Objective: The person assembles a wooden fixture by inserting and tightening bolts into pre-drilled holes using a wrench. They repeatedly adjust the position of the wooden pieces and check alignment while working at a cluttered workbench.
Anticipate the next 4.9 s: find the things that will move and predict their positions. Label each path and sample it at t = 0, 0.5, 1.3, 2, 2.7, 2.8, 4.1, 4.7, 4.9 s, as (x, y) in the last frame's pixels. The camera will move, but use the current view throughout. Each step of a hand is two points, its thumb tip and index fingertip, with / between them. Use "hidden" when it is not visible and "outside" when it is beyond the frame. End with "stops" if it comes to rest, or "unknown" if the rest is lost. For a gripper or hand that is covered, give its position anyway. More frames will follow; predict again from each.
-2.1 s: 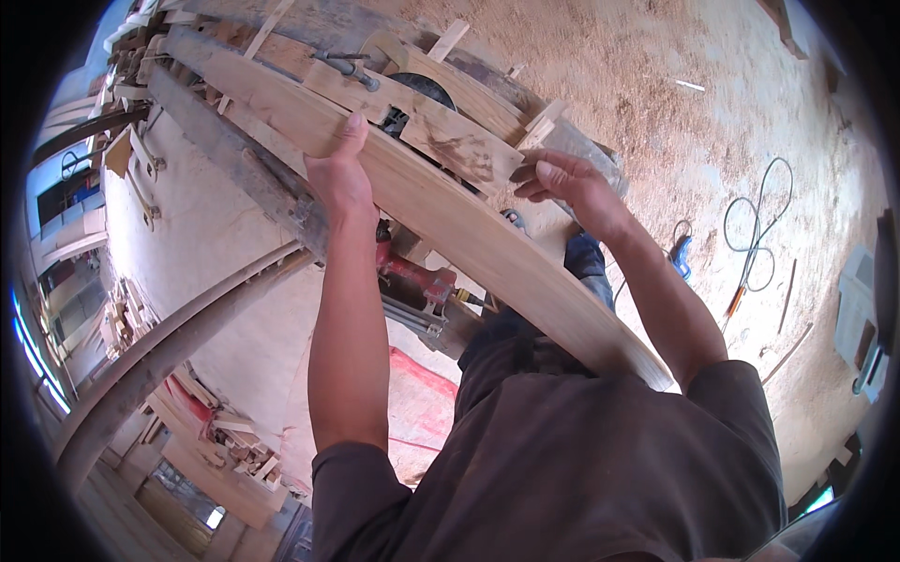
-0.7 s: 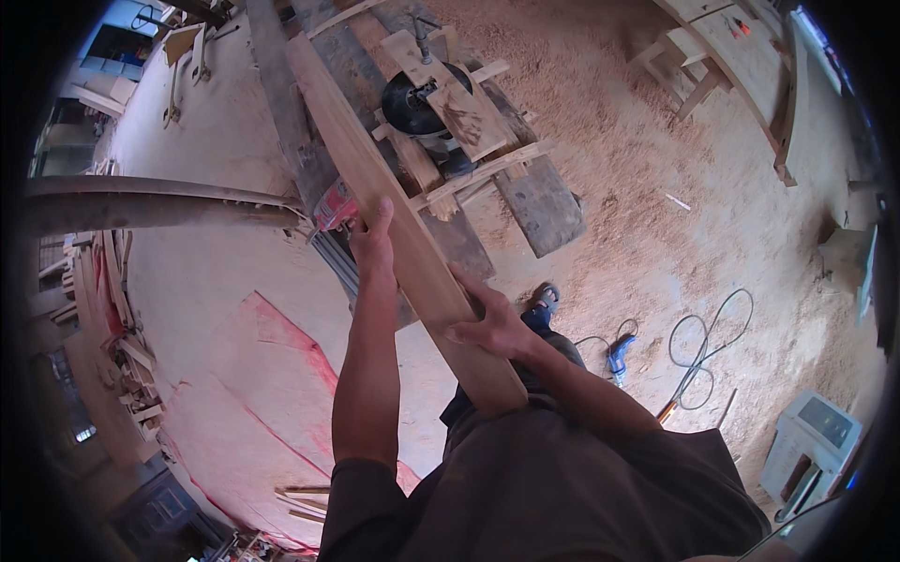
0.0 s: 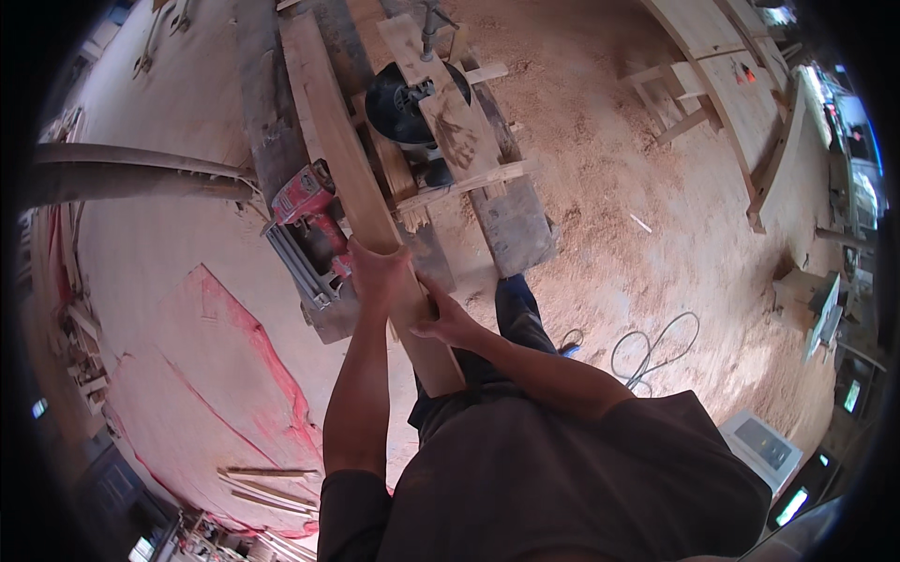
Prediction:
left hand: (401, 249)/(362, 237) (426, 188)/(410, 188) (467, 138)/(460, 152) (470, 139)/(463, 149) (474, 143)/(437, 161) (476, 141)/(426, 155) (479, 140)/(427, 115) stops
right hand: (416, 327)/(418, 278) (523, 58)/(511, 45) (427, 31)/(425, 40) (446, 26)/(445, 34) (450, 8)/(436, 15) (439, 2)/(425, 9) (420, 19)/(408, 15) (432, 31)/(390, 21) (458, 17)/outside

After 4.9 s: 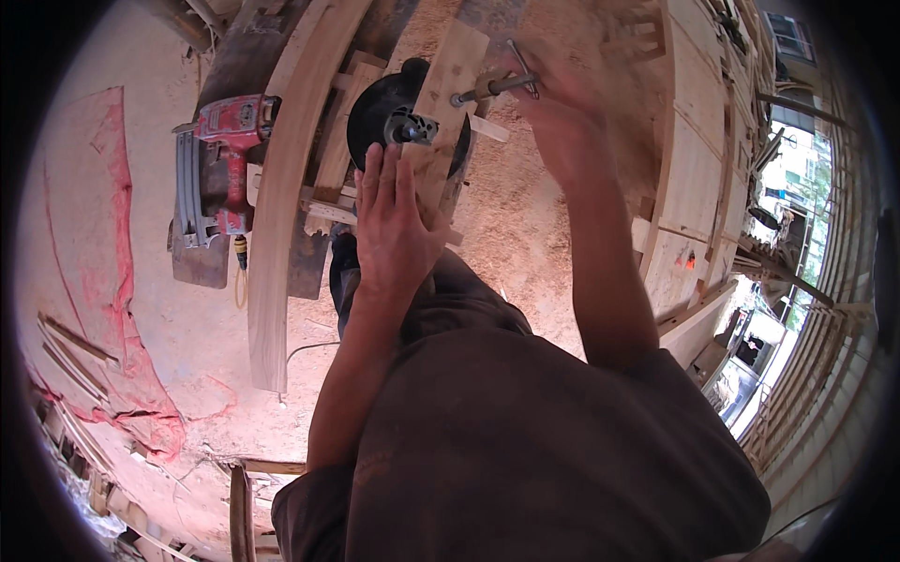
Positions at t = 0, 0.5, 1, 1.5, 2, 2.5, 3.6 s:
metal C-clamp with T-handle: (492, 87) (490, 82) (489, 85) (489, 85) (486, 85) (478, 88) (460, 77)
left hand: (429, 209)/(408, 157) (427, 210)/(407, 159) (428, 209)/(408, 160) (425, 208)/(407, 160) (426, 208)/(407, 159) (455, 134)/(423, 95) (513, 66)/(488, 15)
right hand: (534, 101)/(528, 50) (468, 125)/(469, 88) (451, 126)/(448, 123) (449, 125)/(446, 106) (446, 124)/(446, 101) (436, 128)/(449, 96) (431, 126)/(439, 90)

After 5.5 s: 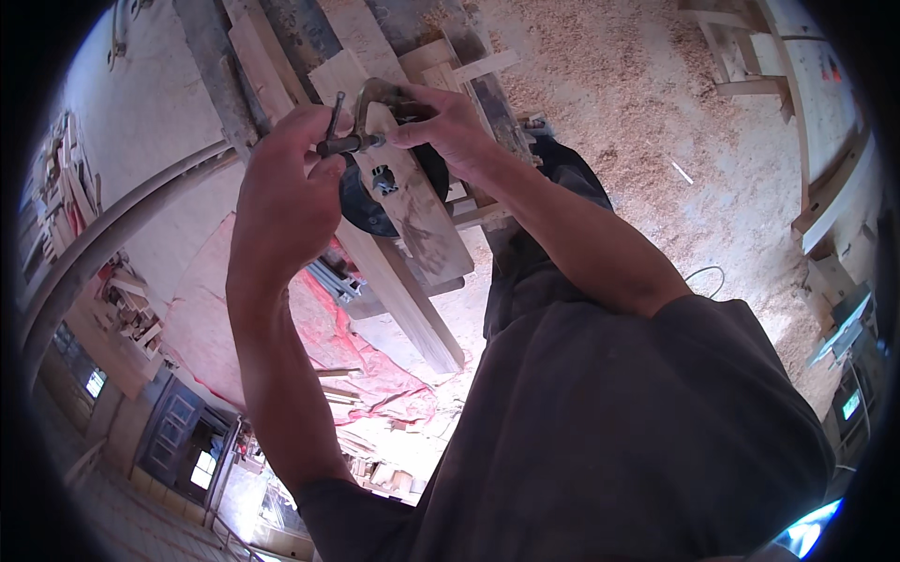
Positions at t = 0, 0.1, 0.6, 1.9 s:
left hand: (335, 161)/(345, 121) (324, 157)/(347, 126) (354, 115)/(346, 112) (323, 159)/(322, 93)

